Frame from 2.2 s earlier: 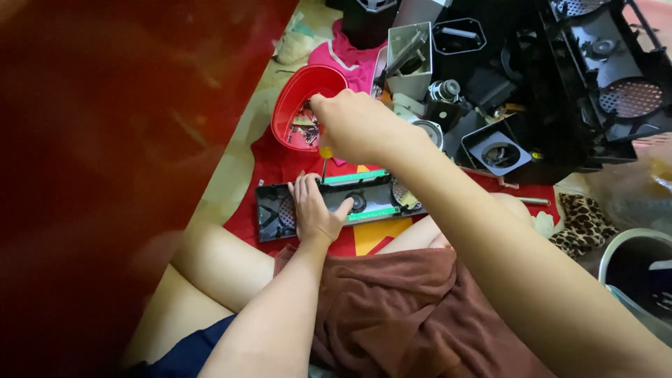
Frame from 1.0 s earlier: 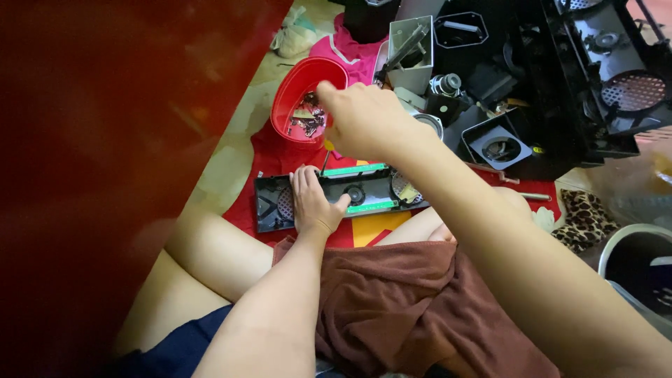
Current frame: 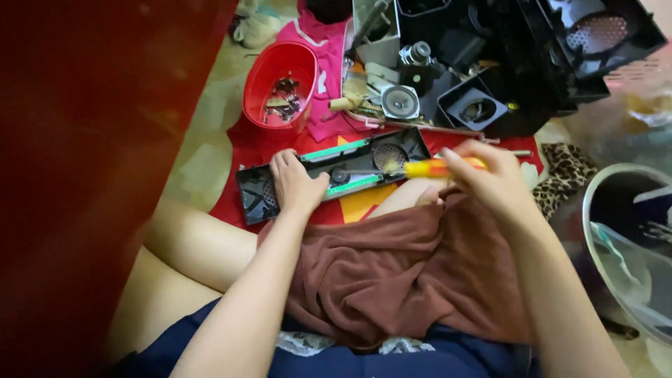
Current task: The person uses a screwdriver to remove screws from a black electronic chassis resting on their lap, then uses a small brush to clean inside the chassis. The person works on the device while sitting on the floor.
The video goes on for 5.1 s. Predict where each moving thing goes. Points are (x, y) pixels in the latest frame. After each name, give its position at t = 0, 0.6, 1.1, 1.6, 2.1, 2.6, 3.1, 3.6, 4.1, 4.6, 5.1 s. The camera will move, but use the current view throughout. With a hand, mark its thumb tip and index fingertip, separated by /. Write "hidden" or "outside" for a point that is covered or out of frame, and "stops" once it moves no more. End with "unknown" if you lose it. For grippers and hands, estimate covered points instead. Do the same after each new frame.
yellow and red screwdriver: (420, 169) (465, 207) (462, 208) (455, 208) (455, 207) (452, 206) (453, 207) (454, 206) (452, 205) (448, 196) (355, 212)
black chassis with green circuit strips: (335, 176) (339, 174) (322, 174) stops
left hand: (322, 178)/(297, 155) (353, 188)/(338, 142) (344, 188)/(321, 139) (345, 186)/(327, 142) (352, 185)/(325, 145) (316, 160)/(309, 153) (312, 156)/(311, 151) (285, 159)/(290, 156) (287, 160)/(283, 153) (294, 159)/(289, 153) (291, 161)/(289, 157)
right hand: (443, 159)/(442, 164) (500, 204)/(497, 208) (503, 204)/(500, 208) (497, 204)/(494, 206) (496, 203)/(495, 207) (494, 202)/(492, 207) (493, 202)/(491, 206) (495, 203)/(492, 207) (494, 202)/(492, 205) (492, 186)/(493, 192) (380, 211)/(382, 200)

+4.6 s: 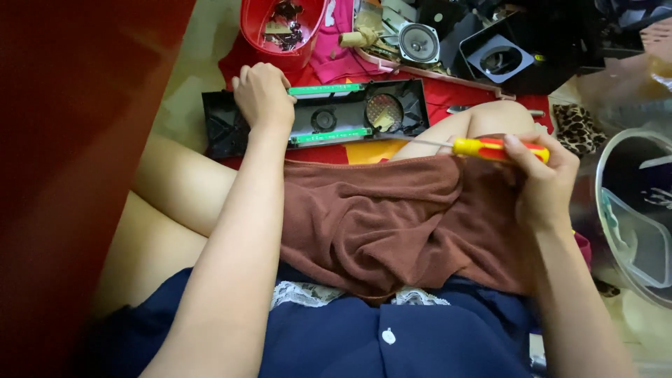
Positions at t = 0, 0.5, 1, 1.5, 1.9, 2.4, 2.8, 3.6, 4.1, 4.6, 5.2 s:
yellow and red screwdriver: (468, 147) (358, 159) (345, 163) (330, 174) stops
small brush tool with tan wrapping: (357, 39) (357, 39) (357, 39) (357, 39) (357, 39) (350, 38) (377, 74) (374, 116) (351, 114) (328, 129) (308, 135)
left hand: (288, 96)/(282, 88) (285, 98)/(282, 92) (279, 97)/(277, 88) (340, 141)/(324, 81) (331, 147)/(323, 81) (351, 133)/(322, 82) (345, 131)/(327, 88) (340, 136)/(324, 87) (328, 152)/(309, 104) (331, 180)/(292, 151) (335, 177)/(305, 158)
right hand: (513, 140)/(514, 146) (385, 161)/(387, 149) (369, 168)/(370, 156) (367, 109)/(362, 108) (342, 33)/(334, 38) (351, 38)/(342, 32) (381, 61)/(400, 58) (360, 130)/(365, 109) (334, 125)/(340, 102) (322, 137)/(326, 118) (322, 140)/(309, 128)

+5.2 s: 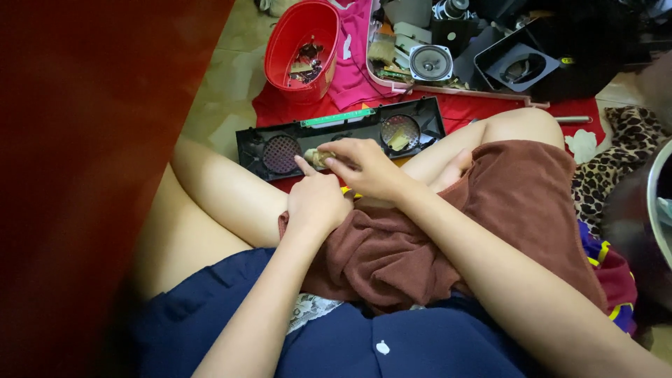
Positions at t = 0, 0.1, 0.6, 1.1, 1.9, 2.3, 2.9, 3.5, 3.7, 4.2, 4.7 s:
black chassis with green circuit strips: (340, 136) (341, 137) (340, 139) (340, 139) (340, 141) (340, 138) (340, 138) (338, 140) (337, 139) (327, 146) (328, 147)
small brush tool with tan wrapping: (319, 158) (319, 158) (319, 161) (320, 160) (319, 163) (320, 163) (318, 158) (319, 161) (319, 160) (326, 151) (342, 146)
left hand: (352, 193)/(326, 178) (352, 195)/(325, 180) (348, 196)/(320, 173) (350, 197)/(322, 180) (349, 197)/(322, 179) (348, 197)/(326, 169) (347, 197)/(325, 174) (346, 196)/(324, 169) (348, 193)/(321, 174) (347, 181)/(325, 177) (350, 180)/(329, 176)
right hand: (331, 160)/(319, 151) (332, 160)/(319, 150) (331, 162)/(319, 157) (332, 160)/(320, 157) (332, 163)/(319, 161) (331, 163)/(320, 161) (331, 160)/(320, 158) (330, 163)/(319, 161) (332, 161)/(321, 160) (344, 153)/(328, 148) (361, 147)/(345, 144)

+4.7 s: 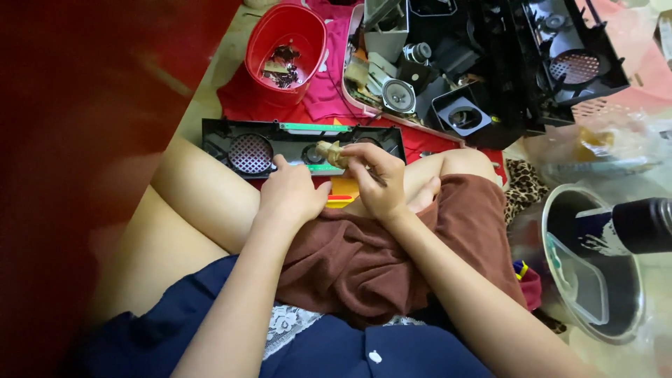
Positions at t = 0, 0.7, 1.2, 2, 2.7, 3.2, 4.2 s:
black chassis with green circuit strips: (306, 150) (297, 149) stops
small brush tool with tan wrapping: (333, 153) (326, 151) (326, 146) (288, 121) (283, 122) (276, 107) (296, 116)
right hand: (352, 158)/(339, 152) (350, 156)/(337, 151) (347, 153)/(335, 146) (300, 117)/(292, 110) (292, 115)/(286, 112) (285, 110)/(278, 102) (305, 118)/(295, 110)

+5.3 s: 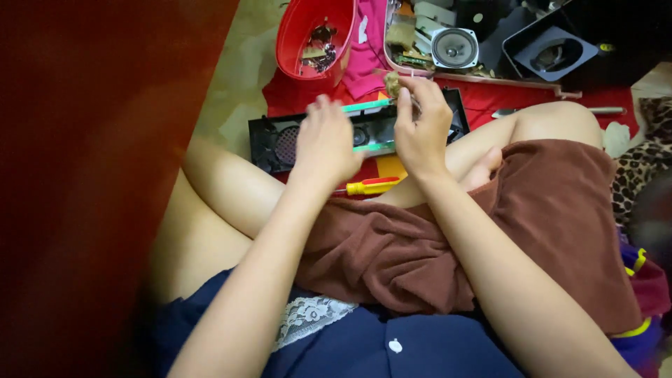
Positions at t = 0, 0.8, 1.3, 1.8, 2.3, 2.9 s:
black chassis with green circuit strips: (358, 131) (360, 134) (356, 133) (355, 129) (353, 117) (355, 101)
small brush tool with tan wrapping: (393, 83) (379, 86) hidden hidden hidden hidden
left hand: (363, 155)/(331, 105) (382, 159)/(353, 104) (372, 166)/(352, 104) (372, 162)/(350, 102) (371, 150)/(352, 86) (371, 135)/(353, 72)
right hand: (403, 89)/(393, 80) (390, 100)/(383, 71) (460, 104)/(467, 93) (450, 110)/(462, 94) (447, 87)/(463, 92) (483, 56)/(470, 95)

